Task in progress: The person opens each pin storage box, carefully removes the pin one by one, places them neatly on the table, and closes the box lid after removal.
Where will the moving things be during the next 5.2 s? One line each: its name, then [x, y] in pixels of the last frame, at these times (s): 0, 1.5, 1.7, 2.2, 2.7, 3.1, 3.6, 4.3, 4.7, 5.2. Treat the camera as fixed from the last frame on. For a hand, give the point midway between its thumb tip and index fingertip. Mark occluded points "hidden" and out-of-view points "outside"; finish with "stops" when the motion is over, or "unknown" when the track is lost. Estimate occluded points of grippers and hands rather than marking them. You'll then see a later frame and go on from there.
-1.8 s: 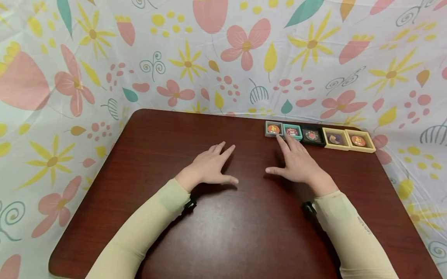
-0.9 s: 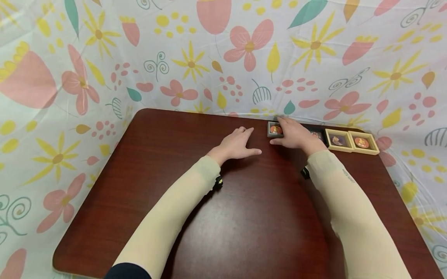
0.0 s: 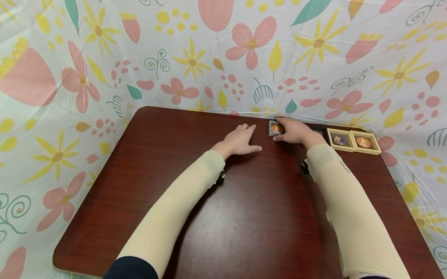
gray pin box with clear lid: [277, 128] [255, 147] [251, 152] [248, 165] [246, 174] [240, 179] [239, 181] [240, 185] stops
round orange pin: [277, 129] [255, 148] [252, 153] [248, 166] [246, 174] [241, 179] [240, 181] stops
left hand: [266, 136] [244, 147] [242, 151] [237, 163] [238, 171] [241, 180] [240, 183] [239, 187] stops
right hand: [282, 128] [261, 147] [257, 152] [254, 166] [252, 175] [249, 180] [249, 182] [248, 186] stops

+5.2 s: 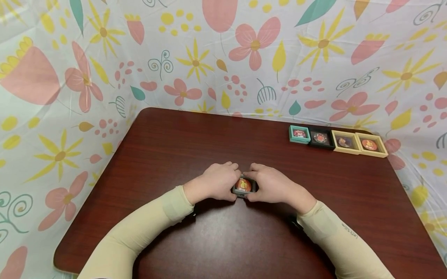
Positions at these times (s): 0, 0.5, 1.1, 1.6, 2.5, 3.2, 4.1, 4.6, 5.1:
left hand: [243, 188] [246, 188] [251, 178] [251, 178] [250, 178] [250, 171] [251, 189] [251, 188] [254, 190]
right hand: [252, 187] [254, 179] [257, 169] [258, 166] [262, 180] stops

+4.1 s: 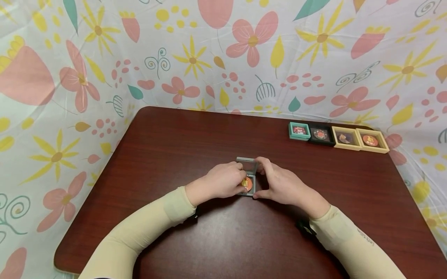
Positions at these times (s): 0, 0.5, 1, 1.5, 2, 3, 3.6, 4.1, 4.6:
round orange pin: [246, 184] [247, 184] [247, 186] [247, 185] [246, 185] [183, 136] [156, 121] [149, 120] [148, 119]
left hand: [250, 187] [250, 186] [253, 189] [250, 188] [247, 189] [188, 140] [162, 124] [155, 123] [154, 121]

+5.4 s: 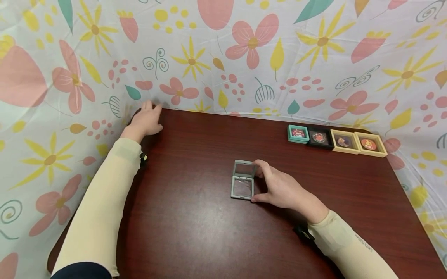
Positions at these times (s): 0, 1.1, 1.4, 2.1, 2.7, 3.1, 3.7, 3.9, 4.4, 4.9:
left hand: [168, 114] [235, 151] [243, 159] [247, 164] [247, 175] [246, 181] [247, 189] stops
right hand: [260, 181] [260, 181] [259, 181] [260, 182] [260, 184] [259, 190] [259, 194] [258, 192] [255, 188] [255, 188]

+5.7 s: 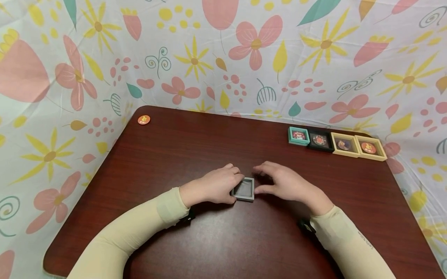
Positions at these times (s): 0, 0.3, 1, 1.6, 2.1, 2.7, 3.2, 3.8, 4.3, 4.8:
gray pin box with clear lid: [243, 189] [243, 189] [243, 189] [243, 188] [238, 187] [202, 140] [174, 123] [164, 121] stops
teal pin box with red pin: [299, 136] [299, 136] [298, 136] [297, 135] [296, 136] [297, 136] [296, 136] [296, 136] [296, 137] [287, 141]
left hand: [244, 190] [244, 190] [245, 189] [244, 189] [242, 186] [207, 142] [181, 125] [169, 120] stops
right hand: [261, 181] [281, 152] [302, 132] [300, 133] [299, 134] [300, 134] [300, 135] [299, 135] [300, 137] [290, 140]

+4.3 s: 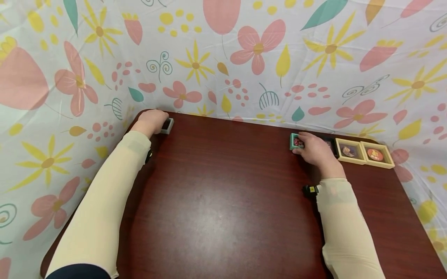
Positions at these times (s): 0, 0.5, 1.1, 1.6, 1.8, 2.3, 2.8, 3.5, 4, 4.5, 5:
teal pin box with red pin: [299, 142] [290, 146] [249, 167] [241, 192] [241, 198] [241, 202] stops
left hand: [169, 125] [169, 125] [169, 125] [170, 124] [170, 124] [170, 125] [194, 127] [223, 171] [231, 191] [240, 203] [240, 205]
right hand: [303, 142] [293, 145] [252, 168] [244, 193] [244, 199] [244, 203] [244, 202] [244, 204] [248, 204] stops

